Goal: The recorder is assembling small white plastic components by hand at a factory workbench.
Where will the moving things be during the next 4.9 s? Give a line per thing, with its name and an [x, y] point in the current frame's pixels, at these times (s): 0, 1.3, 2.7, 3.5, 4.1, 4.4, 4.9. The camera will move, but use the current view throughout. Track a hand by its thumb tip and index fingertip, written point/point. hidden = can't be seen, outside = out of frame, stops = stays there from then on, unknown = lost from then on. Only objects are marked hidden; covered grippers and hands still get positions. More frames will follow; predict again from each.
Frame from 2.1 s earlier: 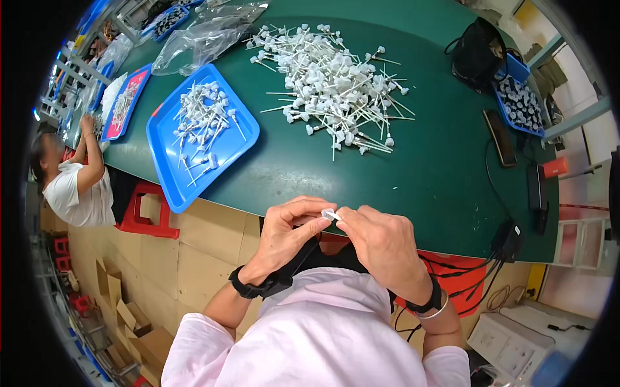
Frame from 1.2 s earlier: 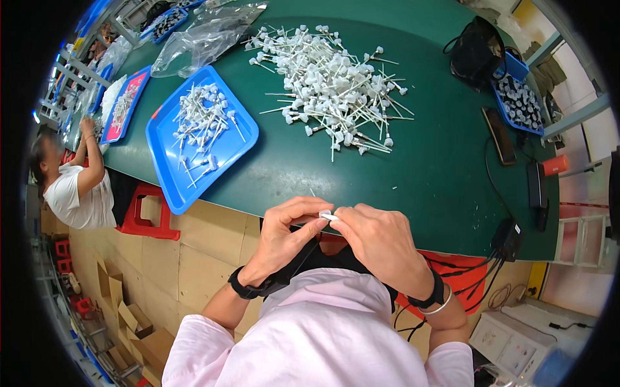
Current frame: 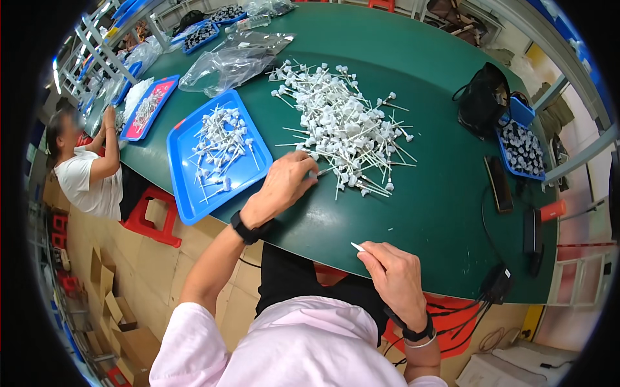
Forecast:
white-tipped tweezers: [358, 248] [339, 244] [338, 242] [339, 247] [344, 247] [343, 246] [338, 247]
white plastic stemmed component: [314, 174] [329, 236] [329, 238] stops
left hand: [312, 179]/[315, 170] [324, 244]/[330, 231] [326, 247]/[330, 233] [322, 252]/[331, 237] stops
right hand: [361, 254]/[364, 247] [337, 253]/[343, 238] [341, 252]/[345, 241] [343, 250]/[337, 257] [348, 257]/[356, 252] [347, 254]/[354, 250] [340, 255]/[346, 250]

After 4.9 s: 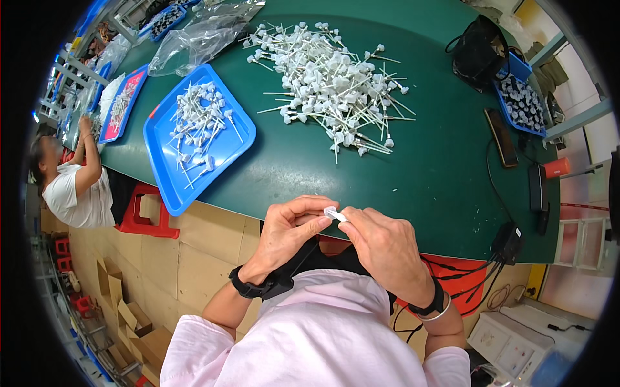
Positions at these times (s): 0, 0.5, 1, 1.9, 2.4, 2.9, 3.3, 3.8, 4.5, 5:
white-tipped tweezers: [340, 217] [341, 217] [340, 222] [350, 213] [353, 215] [367, 213] [367, 210] [367, 204] [339, 205] [340, 211]
white plastic stemmed component: hidden hidden hidden hidden hidden hidden [319, 151] [319, 167] [319, 193] [326, 206]
left hand: [328, 222]/[334, 206] [328, 224]/[335, 209] [328, 228]/[336, 214] [321, 219]/[330, 207] [215, 144]/[205, 118] [332, 131]/[325, 132] [330, 134]/[321, 134] [331, 134]/[325, 127] [319, 196]/[324, 186] [322, 219]/[325, 206]
right hand: [343, 226]/[349, 219] [344, 228]/[350, 220] [347, 229]/[351, 225] [356, 220]/[360, 220] [359, 225]/[360, 217] [373, 222]/[373, 213] [370, 219]/[373, 211] [369, 213]/[371, 203] [340, 218]/[344, 199] [340, 222]/[343, 205]

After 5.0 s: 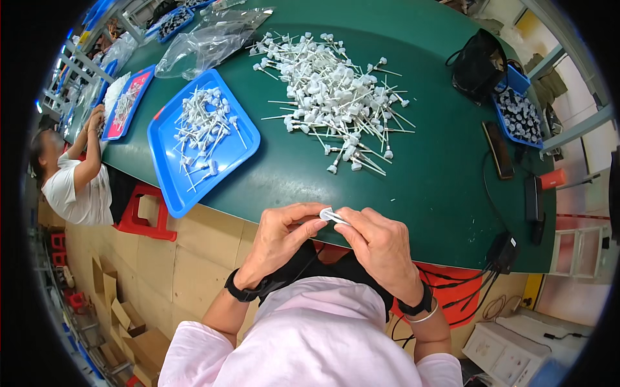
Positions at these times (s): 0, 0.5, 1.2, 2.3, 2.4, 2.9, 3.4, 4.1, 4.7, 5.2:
white plastic stemmed component: [325, 214] [330, 214] [331, 214] [332, 214] [332, 214] [333, 216] [334, 217] [333, 221] stops
right hand: [339, 229]/[342, 213] [343, 228]/[348, 216] [344, 227]/[352, 218] [346, 230]/[353, 220] [346, 230]/[353, 220] [348, 231]/[353, 219] [350, 233]/[354, 222] [353, 230]/[348, 225] [353, 230]/[352, 227] [353, 231]/[350, 238]

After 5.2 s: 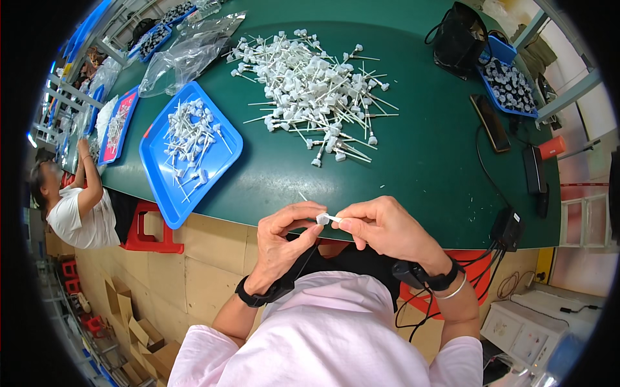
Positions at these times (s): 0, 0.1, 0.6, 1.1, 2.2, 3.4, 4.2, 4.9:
white-tipped tweezers: [335, 220] [336, 218] [336, 217] [336, 218] [335, 220] [335, 226] [357, 217] [369, 209]
white plastic stemmed component: [323, 219] [324, 218] [325, 217] [325, 216] [324, 217] [327, 223] [205, 165] hidden
left hand: [320, 228]/[322, 213] [321, 228]/[323, 213] [320, 226]/[323, 210] [321, 226]/[323, 209] [321, 230]/[323, 213] [321, 234]/[327, 219] [206, 168]/[208, 162] [311, 174]/[324, 158]
right hand: [341, 222]/[340, 230] [342, 222]/[343, 224] [342, 227]/[349, 220] [340, 228]/[344, 218] [340, 228]/[347, 224] [344, 227]/[342, 230] [364, 220]/[363, 220] [376, 215]/[372, 209]

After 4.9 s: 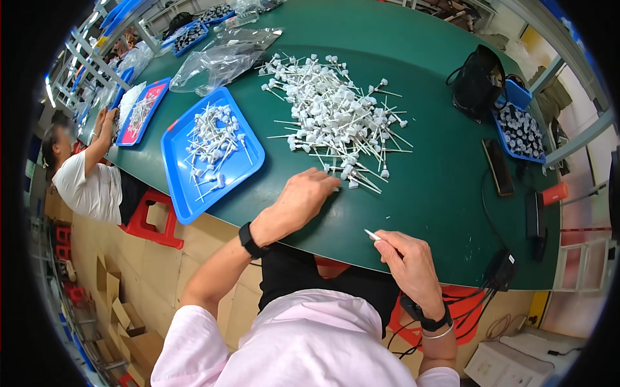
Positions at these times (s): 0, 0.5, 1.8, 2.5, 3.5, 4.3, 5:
white-tipped tweezers: [373, 236] [339, 234] [338, 235] [338, 240] [336, 234] [338, 237] [338, 241]
white plastic stemmed component: [336, 188] [325, 225] [326, 230] [327, 234] [326, 229] [327, 231] [326, 235]
left hand: [323, 197]/[338, 184] [327, 233]/[325, 218] [325, 240]/[325, 223] [324, 243]/[325, 228] [326, 239]/[321, 225] [326, 240]/[322, 227] [324, 244]/[319, 231]
right hand: [379, 243]/[376, 237] [345, 245]/[346, 235] [342, 245]/[344, 236] [342, 242]/[338, 244] [338, 246]/[345, 235] [342, 246]/[343, 238] [343, 244]/[335, 252]

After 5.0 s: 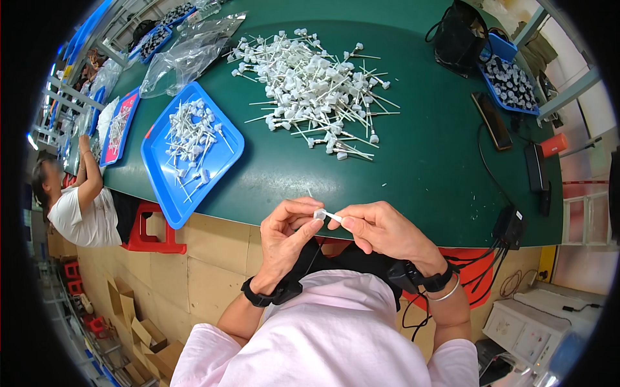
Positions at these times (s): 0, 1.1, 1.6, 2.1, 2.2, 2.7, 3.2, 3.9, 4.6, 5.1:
white-tipped tweezers: [334, 218] [359, 207] [375, 159] [343, 201] [339, 212] [328, 208] [329, 215] stops
white plastic stemmed component: hidden hidden hidden [321, 174] [318, 179] [307, 199] [317, 211] stops
left hand: [320, 223]/[313, 211] [198, 153]/[184, 139] [329, 163]/[330, 163] [313, 176]/[327, 179] [306, 180]/[323, 182] [311, 210]/[309, 194] [317, 221]/[317, 208] [320, 221]/[313, 208] stops
right hand: [340, 220]/[333, 230] [365, 215]/[368, 211] [374, 169]/[380, 153] [356, 201]/[360, 202] [350, 211]/[354, 211] [334, 220]/[339, 214] [334, 226]/[339, 222] [332, 226]/[339, 216] [335, 226]/[342, 220] [338, 226]/[347, 222]

